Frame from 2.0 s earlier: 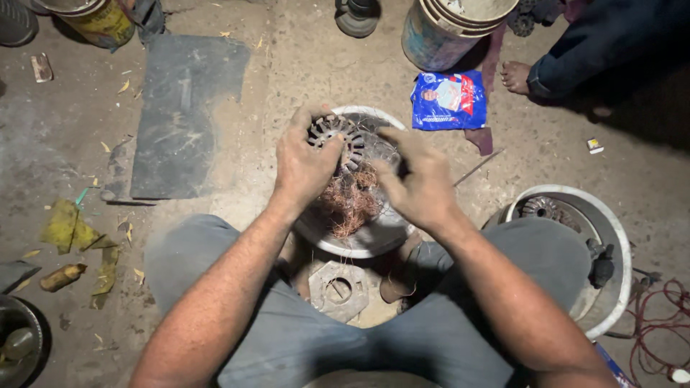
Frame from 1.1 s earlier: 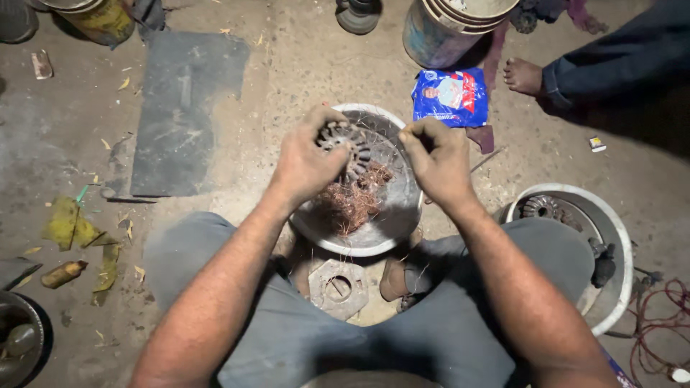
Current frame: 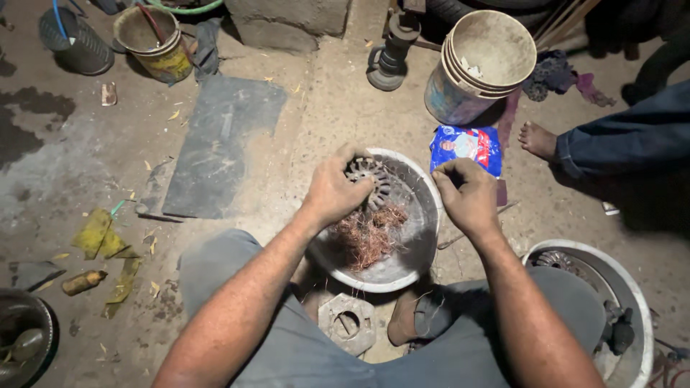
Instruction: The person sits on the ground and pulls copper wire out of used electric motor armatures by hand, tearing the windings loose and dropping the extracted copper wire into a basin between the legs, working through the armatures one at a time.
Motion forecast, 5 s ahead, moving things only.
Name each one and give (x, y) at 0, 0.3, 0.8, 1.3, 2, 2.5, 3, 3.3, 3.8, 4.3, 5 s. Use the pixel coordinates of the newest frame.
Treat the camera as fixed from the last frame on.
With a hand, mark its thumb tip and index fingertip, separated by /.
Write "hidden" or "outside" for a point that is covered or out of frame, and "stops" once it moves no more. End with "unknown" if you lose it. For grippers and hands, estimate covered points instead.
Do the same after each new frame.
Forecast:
slotted metal motor armature: (365, 183) (372, 185) (375, 187) (371, 187) (363, 181) (374, 188) (372, 185) (366, 182) (372, 187) (386, 152) (390, 158)
thin copper wire strand: (427, 175) (399, 191) (401, 191) (406, 191) (417, 184) (406, 182) (404, 185) (405, 188) (401, 188) hidden hidden
left hand: (370, 177)/(365, 155) (379, 183)/(373, 162) (377, 185)/(373, 163) (374, 185)/(369, 162) (364, 175)/(360, 157) (375, 185)/(373, 163) (372, 182)/(369, 161) (368, 180)/(364, 159) (372, 184)/(367, 164) (395, 158)/(382, 134) (396, 163)/(391, 140)
right hand: (436, 174)/(439, 170) (403, 196)/(402, 176) (407, 195)/(406, 187) (416, 194)/(417, 191) (427, 189)/(429, 187) (420, 193)/(419, 174) (413, 191)/(413, 186) (418, 191)/(421, 190) (407, 196)/(410, 179) (404, 147)/(410, 146) (406, 147)/(410, 147)

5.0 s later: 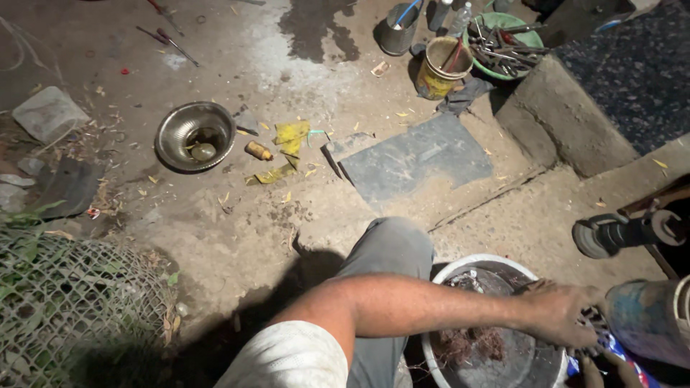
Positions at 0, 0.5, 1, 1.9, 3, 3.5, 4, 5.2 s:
slotted metal motor armature: (588, 329) (587, 316) (571, 309) (577, 319) (574, 336) (576, 337) (572, 324) (573, 328)
thin copper wire strand: hidden hidden hidden outside (629, 378) (623, 374) outside (608, 379)
left hand: (594, 340)/(603, 316) (597, 335)/(604, 309) (590, 326)/(586, 288) (584, 325)/(593, 303) (582, 338)/(591, 320) (585, 337)/(594, 317) (579, 325)/(588, 309) (582, 327)/(589, 310)
right hand: (593, 330)/(594, 332) (607, 347)/(606, 347) (613, 379)/(617, 383) outside outside/(651, 384) (630, 387)/(632, 383) outside outside

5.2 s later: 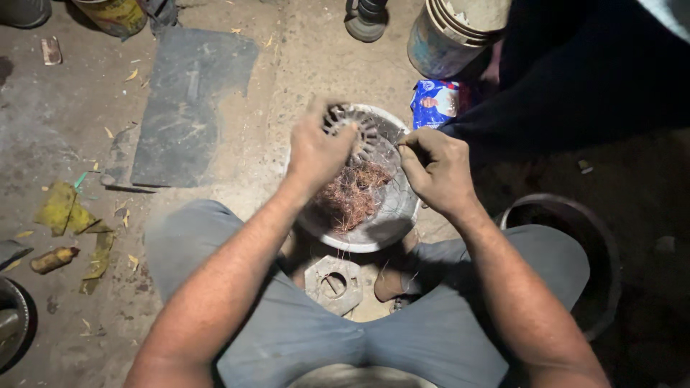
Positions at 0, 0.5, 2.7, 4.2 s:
slotted metal motor armature: (350, 134) (340, 152) hidden (351, 153)
thin copper wire strand: (395, 144) (394, 170) hidden (377, 145)
left hand: (353, 127)/(346, 108) (344, 151)/(339, 130) (372, 116)/(357, 116) (357, 136)/(352, 135)
right hand: (407, 147)/(407, 142) (401, 175)/(401, 159) (375, 118)/(376, 108) (387, 148)/(387, 143)

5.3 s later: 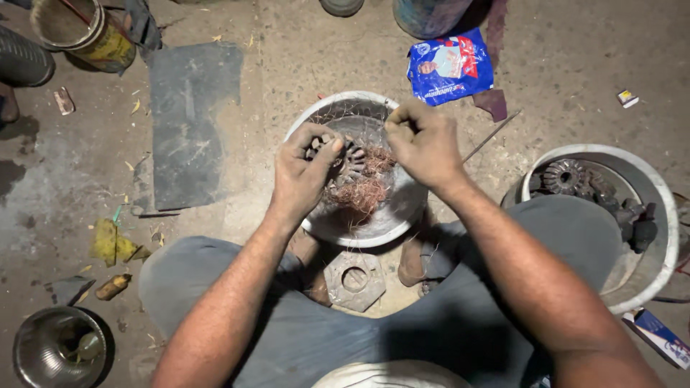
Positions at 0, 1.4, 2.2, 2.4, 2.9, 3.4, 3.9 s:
slotted metal motor armature: (336, 160) (331, 163) (337, 171) (336, 170) (338, 175) (327, 167) (313, 155)
thin copper wire strand: (382, 123) (365, 149) (390, 119) (363, 128) (351, 152) (362, 150) (375, 141)
left hand: (336, 144)/(334, 143) (327, 140)/(326, 141) (334, 151)/(333, 152) (336, 150)/(335, 151) (334, 154)/(334, 152) (329, 147)/(328, 146) (318, 137)/(316, 138)
right hand: (394, 126)/(396, 124) (373, 155)/(373, 148) (400, 120)/(398, 111) (377, 147)/(369, 108) (369, 162)/(352, 145) (374, 150)/(373, 144) (394, 142)/(385, 135)

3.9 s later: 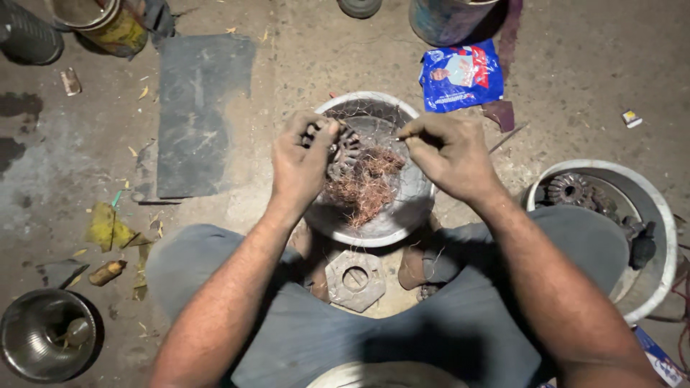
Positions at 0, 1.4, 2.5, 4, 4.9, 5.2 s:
slotted metal motor armature: (333, 149) (342, 161) (350, 169) (348, 164) (351, 168) (356, 174)
thin copper wire strand: (395, 139) (382, 131) (411, 120) (394, 124) (390, 139) (394, 134)
left hand: (340, 131)/(337, 132) (345, 139)/(345, 140) (354, 145)/(351, 144) (354, 144)/(353, 146) (353, 142)/(352, 142) (362, 154)/(360, 151)
right hand: (413, 141)/(404, 133) (400, 149)/(388, 121) (417, 118)/(415, 117) (407, 140)/(404, 119) (402, 147)/(403, 143) (402, 138)/(402, 137)

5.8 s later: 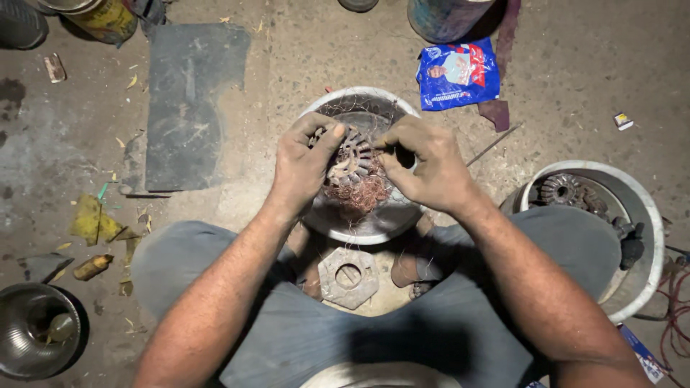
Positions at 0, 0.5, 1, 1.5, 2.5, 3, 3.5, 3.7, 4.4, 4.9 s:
slotted metal motor armature: (344, 154) (345, 162) (342, 155) (335, 151) (342, 152) (330, 151) (349, 154) (339, 147) (336, 160) (338, 161)
thin copper wire strand: (376, 149) (385, 140) (389, 143) (390, 141) (384, 141) (390, 132) (375, 148) (370, 142) (381, 138) (365, 154)
right hand: (387, 155)/(383, 143) (395, 148)/(396, 139) (398, 149)/(400, 142) (403, 145)/(400, 141) (394, 148)/(396, 141) (400, 139)/(404, 132) (380, 150)/(373, 132) (380, 146)/(378, 137) (393, 140)/(392, 134) (376, 159)/(369, 147)

